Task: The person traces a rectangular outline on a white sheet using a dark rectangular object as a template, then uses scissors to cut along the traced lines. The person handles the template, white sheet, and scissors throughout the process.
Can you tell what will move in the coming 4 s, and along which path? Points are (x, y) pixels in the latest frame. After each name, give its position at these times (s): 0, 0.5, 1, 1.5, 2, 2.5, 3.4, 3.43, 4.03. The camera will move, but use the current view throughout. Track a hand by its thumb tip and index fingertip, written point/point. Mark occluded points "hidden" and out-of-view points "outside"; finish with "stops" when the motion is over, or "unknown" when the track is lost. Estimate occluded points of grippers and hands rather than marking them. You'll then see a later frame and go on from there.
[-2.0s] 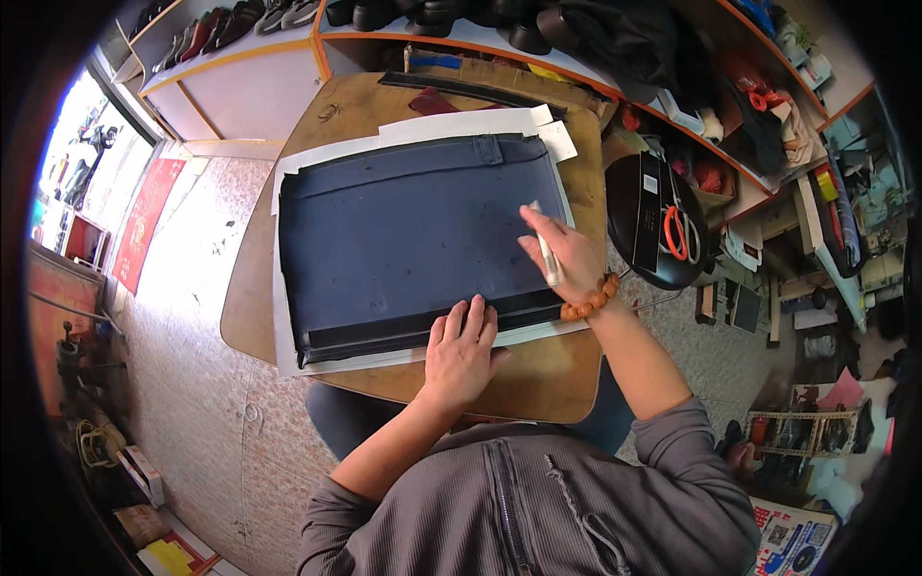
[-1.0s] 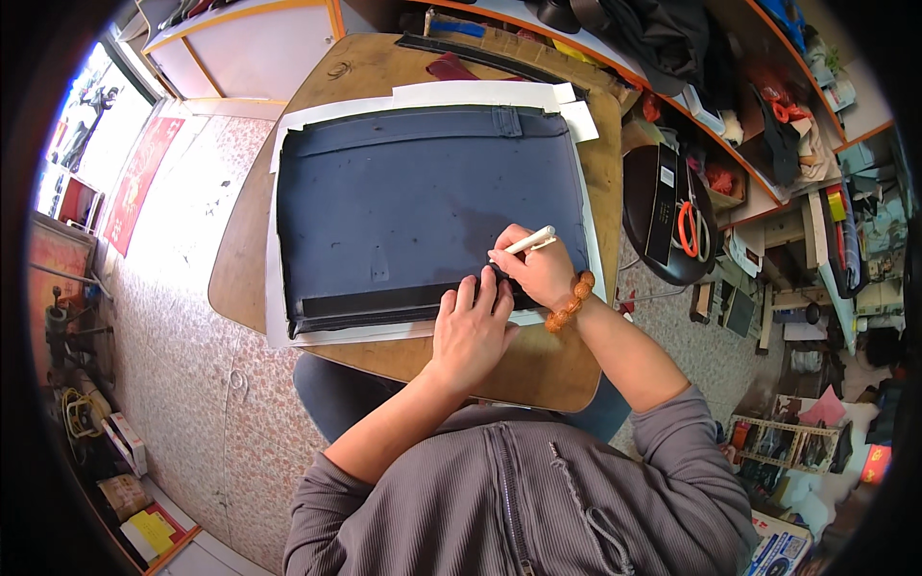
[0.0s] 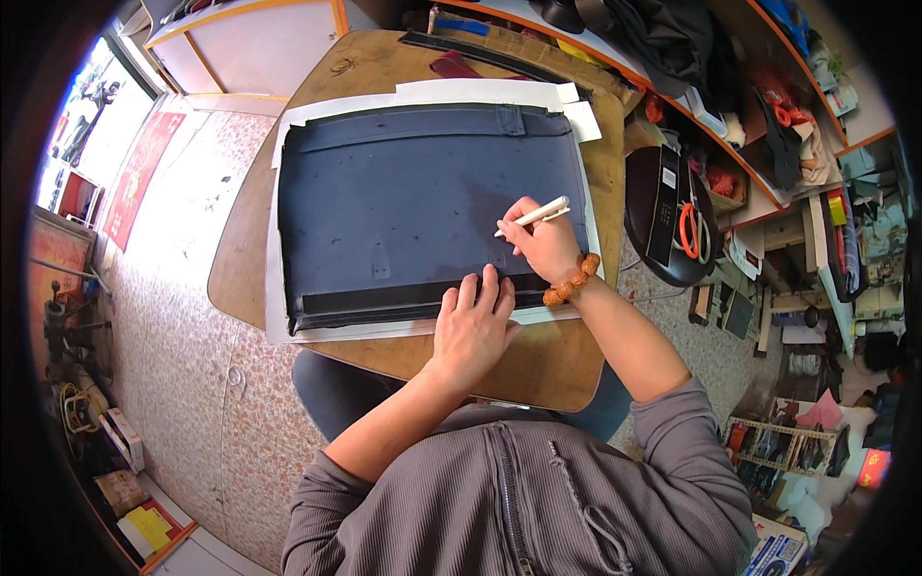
white pen: (533, 217) (526, 218) (506, 225) (458, 226) (403, 240) (410, 229) (420, 212) (420, 211) (405, 212)
right hand: (499, 224)/(506, 229) (495, 223)/(505, 228) (472, 224)/(468, 224) (424, 244)/(424, 246) (381, 259)/(390, 255) (385, 251)/(394, 253) (390, 227)/(396, 230) (390, 227)/(396, 231) (382, 233)/(392, 233)

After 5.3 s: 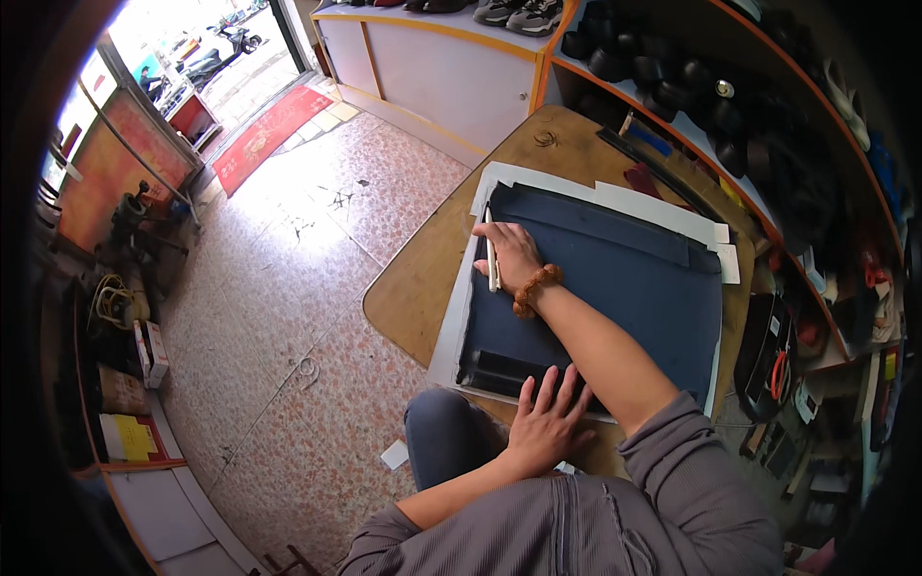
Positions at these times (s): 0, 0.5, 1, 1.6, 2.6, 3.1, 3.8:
white pen: (491, 252) (518, 298) (663, 383) (692, 399) (709, 400) (709, 403) (705, 409)
left hand: (590, 431)/(588, 386) (575, 425)/(579, 381) (561, 418)/(569, 372) (552, 421)/(571, 380) (528, 411)/(518, 368) (507, 414)/(502, 374) (500, 411)/(502, 374)
right hand: (477, 266)/(476, 233) (509, 317)/(509, 280) (645, 389)/(667, 359) (680, 403)/(686, 382) (696, 410)/(697, 384) stops

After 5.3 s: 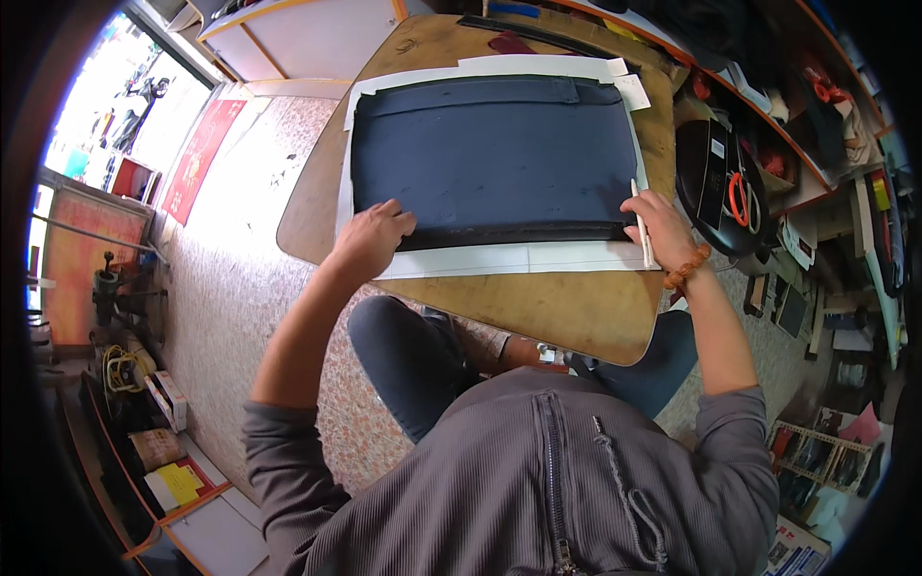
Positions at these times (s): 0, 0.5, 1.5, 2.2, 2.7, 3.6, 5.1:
white pen: (641, 225) (643, 221) (524, 236) (398, 251) (433, 247) (556, 231) (632, 226)
left hand: (395, 237)/(404, 228) (428, 214)/(492, 217) (406, 233)/(490, 231) (417, 230)/(498, 233) (413, 234)/(481, 229) (445, 242)/(487, 231) (533, 252)/(565, 231)
right hand: (631, 231)/(627, 210) (630, 231)/(628, 207) (481, 246)/(482, 243) (378, 260)/(378, 251) (420, 252)/(422, 245) (539, 237)/(545, 238) (617, 231)/(619, 234)

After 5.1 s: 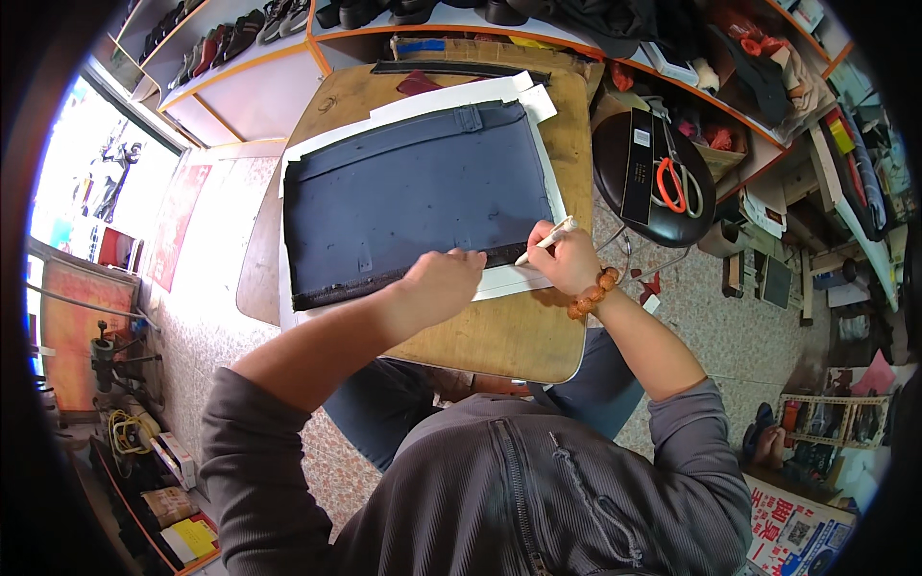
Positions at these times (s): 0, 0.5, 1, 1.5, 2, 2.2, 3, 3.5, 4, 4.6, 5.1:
white pen: (546, 240) (558, 235) (592, 230) (608, 226) (551, 256) (552, 260) (489, 245) (321, 292) (352, 282) (568, 246) (564, 250)
dark blue leather panel: (415, 199) (413, 201) (413, 199) (414, 200) (402, 202) (397, 204) (360, 210) (365, 211) (376, 207) (397, 202) (407, 200)
left hand: (454, 285)/(483, 259) (481, 267)/(524, 247) (481, 261)/(545, 248) (487, 269)/(546, 247) (473, 292)/(475, 265) (397, 305)/(379, 278) (260, 301)/(298, 272) (257, 301)/(296, 272) (262, 301)/(296, 275) (325, 307)/(313, 280) (354, 313)/(340, 278)
right hand: (530, 250)/(536, 252) (541, 243)/(546, 248) (573, 237)/(574, 243) (582, 226)/(576, 220) (546, 258)/(536, 239) (549, 265)/(537, 243) (467, 249)/(459, 236) (307, 307)/(309, 301) (345, 294)/(346, 290) (555, 252)/(552, 227) (550, 261)/(549, 231)

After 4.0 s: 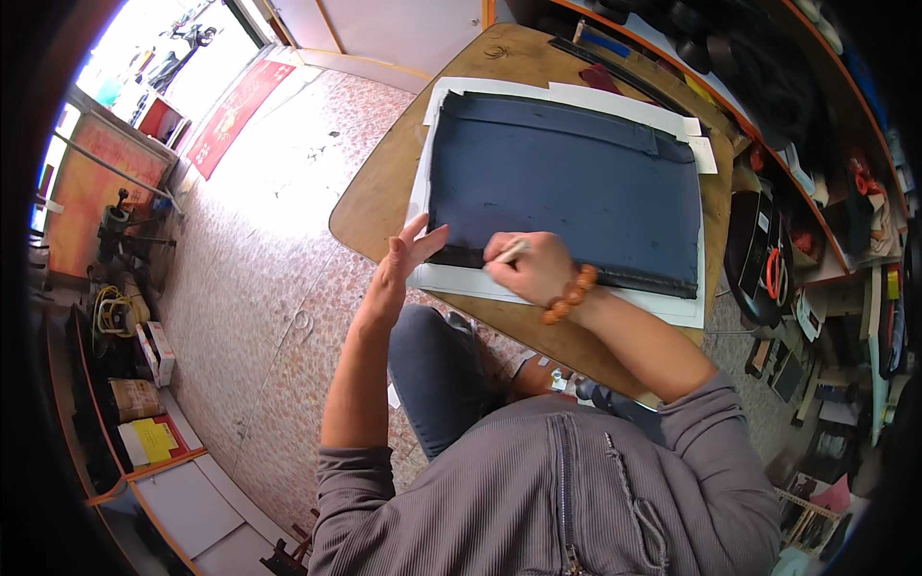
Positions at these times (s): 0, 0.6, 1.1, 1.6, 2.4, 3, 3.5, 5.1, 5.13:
white pen: (507, 255) (705, 298) (701, 299) (703, 301) (673, 293) (680, 303) (678, 318) (662, 308) (662, 306)
dark blue leather panel: (566, 190) (583, 194) (592, 195) (596, 201) (583, 196) (589, 201) stops
left hand: (393, 238)/(427, 218) (452, 267)/(446, 232) (483, 285)/(485, 243) (498, 289)/(505, 249) (524, 284)/(530, 244) (530, 293)/(539, 258) (531, 308)/(537, 284) (531, 289)/(539, 273) (532, 286)/(538, 272)
right hand: (496, 265)/(495, 260) (693, 299)/(699, 276) (686, 304)/(696, 279) (689, 305)/(701, 280) (660, 303)/(670, 272) (664, 309)/(676, 282) (663, 324)/(673, 299) (655, 313)/(655, 290) (655, 311)/(656, 288)

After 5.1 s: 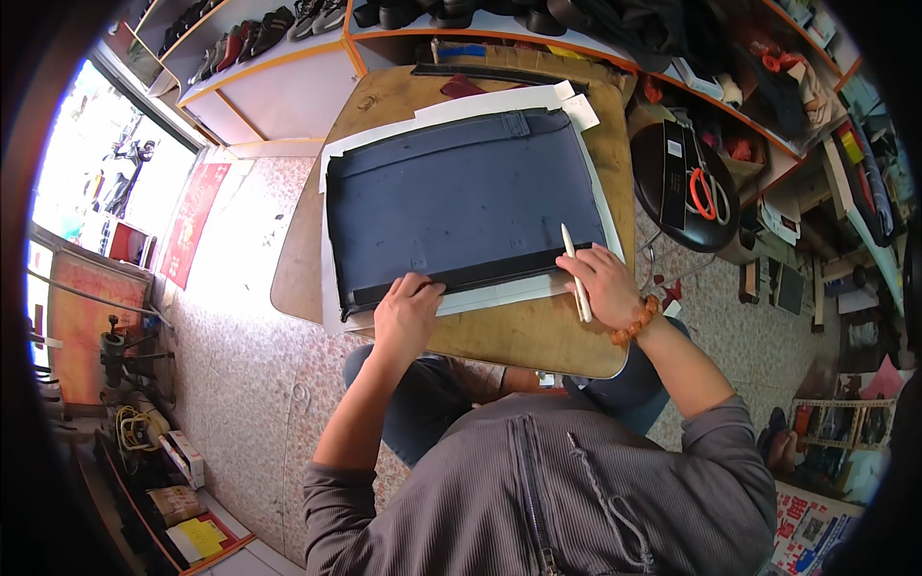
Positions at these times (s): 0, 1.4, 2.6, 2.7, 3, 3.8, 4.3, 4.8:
white pen: (576, 274) (586, 236) (608, 239) (626, 228) (645, 237) (657, 275) (666, 282) (624, 357)
dark blue leather panel: (462, 206) (456, 207) (460, 200) (461, 198) (461, 198) (443, 240) (463, 235) (469, 230)
white paper sheet: (462, 107) (462, 107) (462, 107) (462, 107) (462, 109) (401, 141) (359, 191) (369, 175)
left hand: (438, 299)/(440, 285) (435, 281)/(431, 268) (420, 283)/(415, 263) (385, 276)/(374, 256) (329, 285)/(315, 271) (368, 372)/(364, 378) (463, 347)/(468, 334) (351, 212)/(338, 210)
right hand: (571, 281)/(562, 259) (568, 251)/(568, 224) (585, 240)/(588, 214) (602, 234)/(610, 208) (623, 244)/(633, 218) (637, 275)/(649, 250) (642, 287)/(653, 258) (603, 365)/(615, 337)

